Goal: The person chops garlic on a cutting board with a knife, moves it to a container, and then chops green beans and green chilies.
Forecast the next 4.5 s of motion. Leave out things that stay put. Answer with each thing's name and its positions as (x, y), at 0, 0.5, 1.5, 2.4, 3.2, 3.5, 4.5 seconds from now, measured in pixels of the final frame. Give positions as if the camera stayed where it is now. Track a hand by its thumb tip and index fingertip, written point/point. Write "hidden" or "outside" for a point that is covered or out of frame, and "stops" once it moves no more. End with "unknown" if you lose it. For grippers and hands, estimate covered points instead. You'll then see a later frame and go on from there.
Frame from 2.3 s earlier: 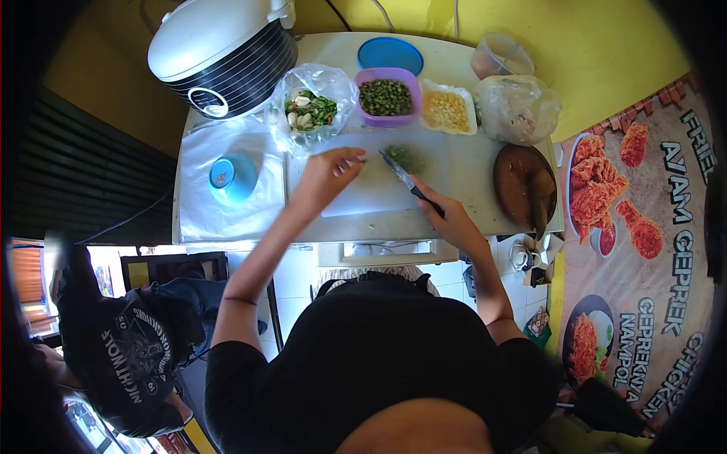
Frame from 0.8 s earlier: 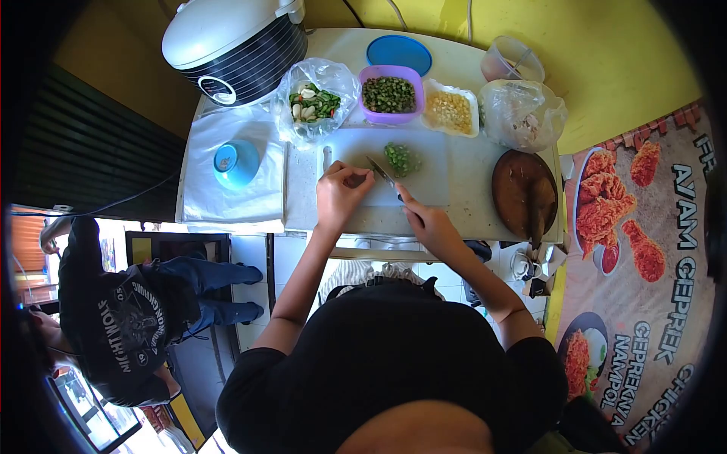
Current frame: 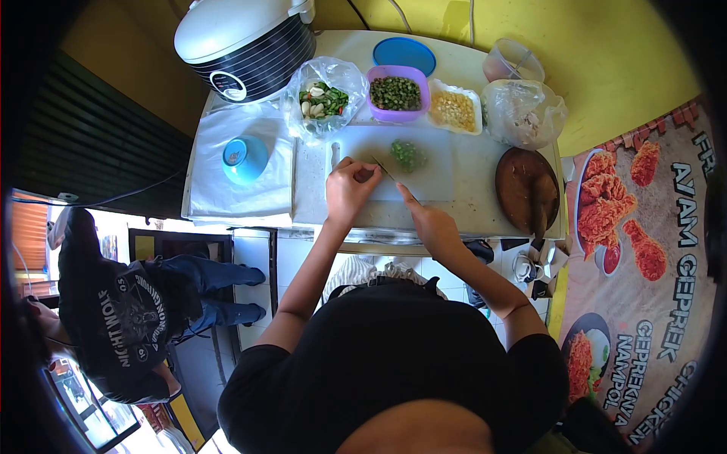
black-handled knife: (396, 183) (416, 181) (414, 171) (411, 175) (410, 190) (400, 183) (404, 194)
small green chili: (375, 167) (398, 166) hidden hidden hidden hidden hidden
small green chili: hidden hidden hidden (359, 135) (379, 167) stops
left hand: (377, 172)/(373, 168) (395, 169)/(389, 164) (315, 100)/(316, 95) (353, 144)/(355, 133) (379, 173)/(376, 166) stops
right hand: (412, 214)/(401, 187) (422, 204)/(420, 174) (423, 192)/(416, 164) (421, 198)/(412, 169) (418, 212)/(413, 180) (418, 219)/(403, 183) (414, 219)/(407, 189)

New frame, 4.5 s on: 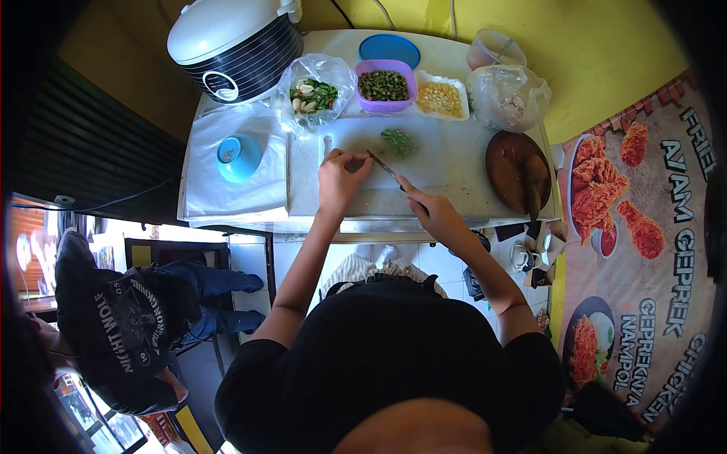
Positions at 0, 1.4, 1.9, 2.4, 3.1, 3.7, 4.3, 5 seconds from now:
black-handled knife: (396, 179) (419, 155) (409, 148) (398, 166) (401, 167) (400, 174) (401, 169) (391, 169)
small green chili: hidden hidden hidden (320, 89) (375, 163) stops
left hand: (368, 160)/(365, 153) (326, 128)/(320, 115) (315, 100)/(313, 95) (320, 94)/(314, 91) (376, 169)/(372, 163) (376, 164)/(370, 158) stops
right hand: (408, 204)/(399, 174) (423, 177)/(422, 149) (415, 167)/(412, 141) (410, 184)/(398, 158) (410, 186)/(405, 157) (410, 197)/(404, 167) (412, 192)/(405, 162) (408, 198)/(394, 167)

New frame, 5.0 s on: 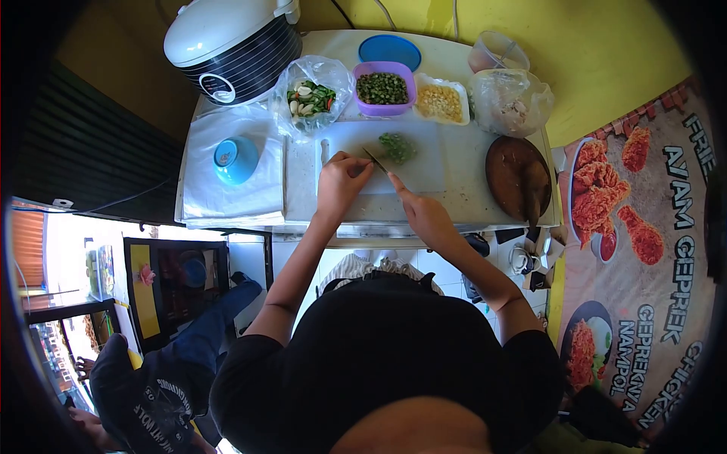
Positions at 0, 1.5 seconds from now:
black-handled knife: (389, 175) (419, 182)
right hand: (406, 204)/(392, 173) (427, 205)/(423, 174)

